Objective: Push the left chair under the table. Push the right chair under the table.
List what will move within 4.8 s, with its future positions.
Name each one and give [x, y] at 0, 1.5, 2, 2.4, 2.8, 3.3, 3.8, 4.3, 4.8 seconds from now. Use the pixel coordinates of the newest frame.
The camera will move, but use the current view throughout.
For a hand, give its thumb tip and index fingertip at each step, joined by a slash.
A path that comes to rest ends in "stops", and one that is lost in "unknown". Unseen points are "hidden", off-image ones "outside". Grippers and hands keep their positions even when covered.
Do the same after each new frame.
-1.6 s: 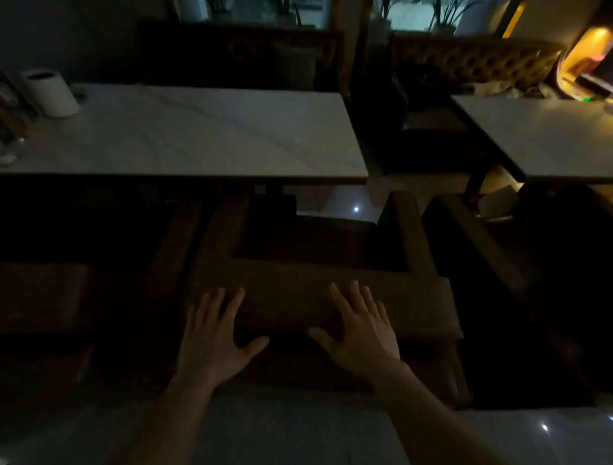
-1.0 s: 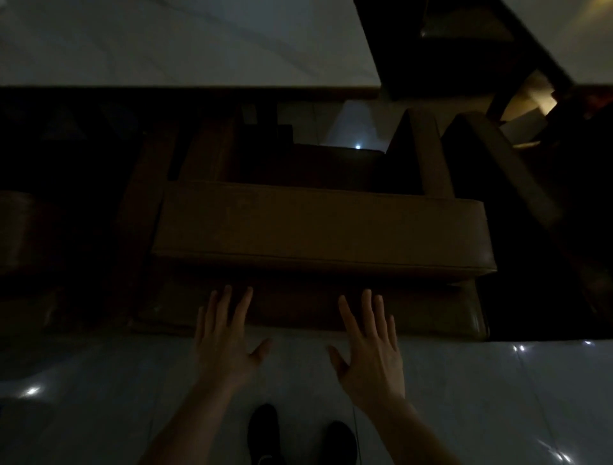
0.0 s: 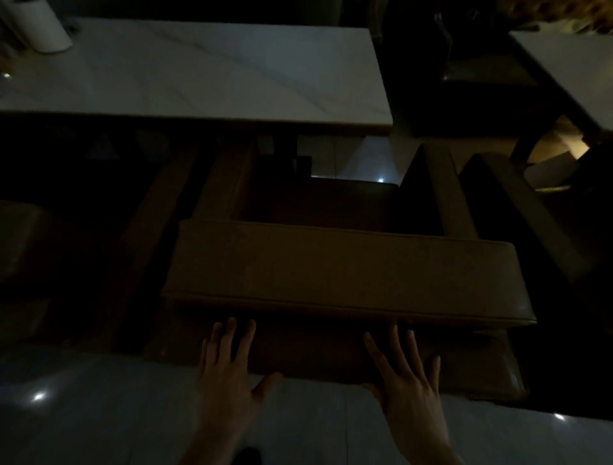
brown leather armchair: [345, 259] [370, 233] [367, 248] [358, 247] [474, 260] stops
brown leather armchair: [570, 254] [570, 254] [570, 254] [570, 254] [570, 254] [570, 254] [570, 254] [570, 254] outside
left hand: [281, 371]/[252, 330] [316, 333]/[288, 291] [307, 348]/[282, 306] [314, 352]/[284, 305] [480, 392]/[419, 319] outside outside outside outside
right hand: [362, 380]/[370, 333] [423, 336]/[429, 297] [420, 354]/[427, 314] [423, 364]/[431, 316] [582, 415]/[584, 339] outside outside outside outside

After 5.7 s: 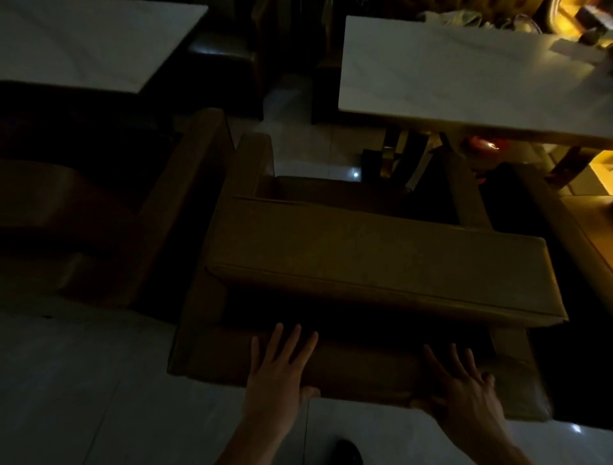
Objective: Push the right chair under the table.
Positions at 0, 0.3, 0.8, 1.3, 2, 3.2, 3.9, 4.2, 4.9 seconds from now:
brown leather armchair: [378, 259] [376, 229] [378, 208] [378, 219] [542, 253] stops
brown leather armchair: [579, 244] [579, 244] [579, 244] [579, 244] [579, 244] [579, 244] [579, 244] [579, 244] outside
left hand: [321, 386]/[315, 330] [323, 339]/[316, 291] [325, 309]/[317, 264] [326, 318]/[318, 272] [388, 316]/[366, 261] outside outside outside outside
right hand: [407, 397]/[430, 339] [406, 351]/[424, 302] [402, 319]/[419, 277] [404, 326]/[422, 283] [446, 317]/[465, 270] outside outside outside outside

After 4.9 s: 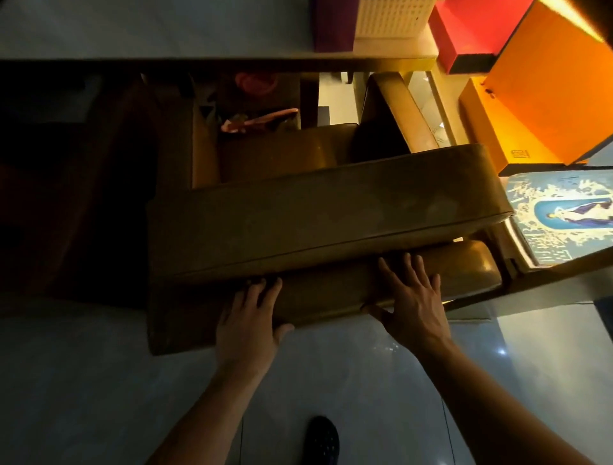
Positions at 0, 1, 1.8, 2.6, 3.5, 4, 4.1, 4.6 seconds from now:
brown leather armchair: [326, 211] [312, 247] [310, 188] [307, 193] [303, 191] [299, 194] [299, 195] [320, 195]
left hand: [295, 322]/[277, 278] [198, 365]/[193, 313] [225, 272]/[219, 233] [222, 281]/[216, 241] [223, 277]/[218, 238] [222, 277]/[216, 235] [221, 275]/[215, 235] [195, 293]/[198, 254]
right hand: [364, 305]/[383, 253] [285, 364]/[311, 314] [295, 270]/[317, 227] [293, 278]/[315, 236] [294, 274]/[315, 230] [294, 277]/[315, 231] [295, 276]/[316, 230] [270, 300]/[296, 257]

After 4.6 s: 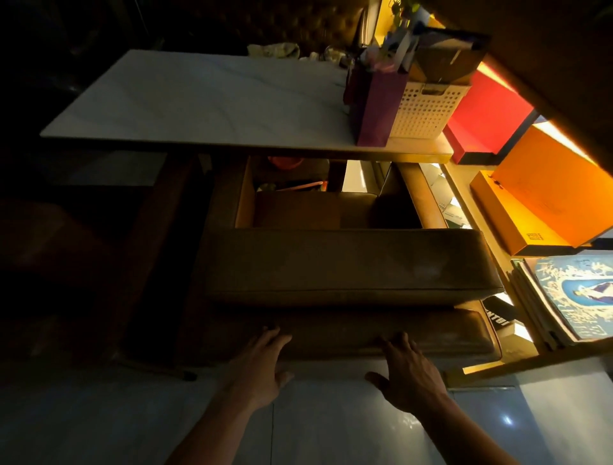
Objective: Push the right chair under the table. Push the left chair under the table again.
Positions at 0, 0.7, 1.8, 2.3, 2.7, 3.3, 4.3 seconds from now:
brown leather armchair: [62, 259] [62, 259] [62, 259] outside outside outside [229, 222]
left hand: [294, 368]/[292, 327] outside outside outside outside outside outside
right hand: [363, 375]/[378, 331] [131, 406]/[158, 378] outside outside outside outside outside

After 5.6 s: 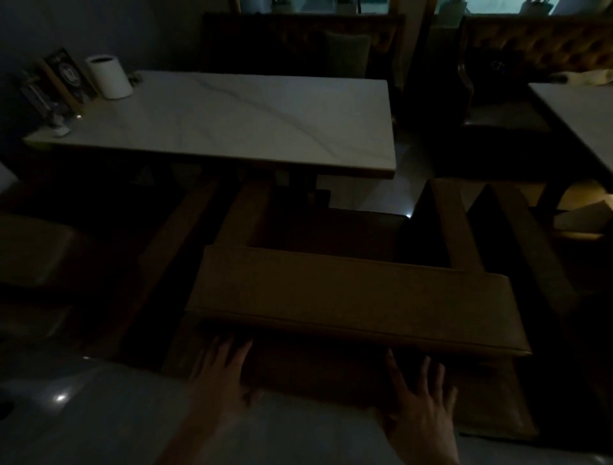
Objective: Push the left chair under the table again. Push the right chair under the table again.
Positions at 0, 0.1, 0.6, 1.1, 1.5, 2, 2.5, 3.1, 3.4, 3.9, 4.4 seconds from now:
brown leather armchair: [354, 288] [356, 292] [360, 293] [332, 304] [332, 291] [335, 288] [333, 286] [314, 288] stops
left hand: [268, 384]/[251, 333] [259, 385]/[244, 329] [248, 392]/[239, 348] [218, 386]/[213, 338] [222, 378]/[215, 334] [227, 367]/[218, 323] [228, 365]/[220, 322] [267, 414]/[262, 355] outside/[319, 394] outside outside
right hand: [368, 401]/[395, 347] [364, 398]/[394, 347] [359, 403]/[389, 353] [327, 413]/[361, 361] [329, 399]/[363, 351] [338, 395]/[358, 350] [340, 392]/[362, 348] [355, 444]/[363, 390] outside/[462, 436] outside outside

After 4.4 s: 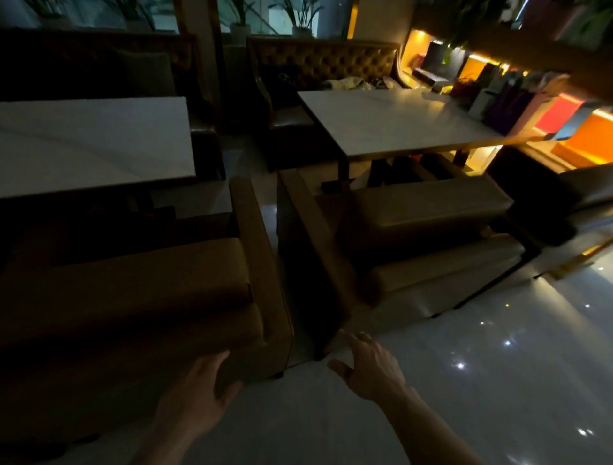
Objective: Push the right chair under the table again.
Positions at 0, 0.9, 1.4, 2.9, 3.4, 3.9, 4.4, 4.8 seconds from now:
brown leather armchair: [417, 216] [417, 216] [422, 210] [414, 214] [413, 215] [413, 215] [402, 216] [402, 216]
left hand: [243, 375]/[228, 345] [435, 271]/[411, 247] [431, 275]/[406, 250] [406, 283]/[385, 257] [403, 284]/[385, 257] [407, 285]/[385, 258] [427, 274]/[400, 250] [471, 251]/[440, 230]
right hand: [329, 358]/[341, 324] [463, 262]/[461, 233] [464, 266]/[461, 238] [445, 273]/[441, 245] [443, 274]/[438, 246] [445, 276]/[440, 248] [464, 261]/[461, 234] [508, 255]/[508, 229]

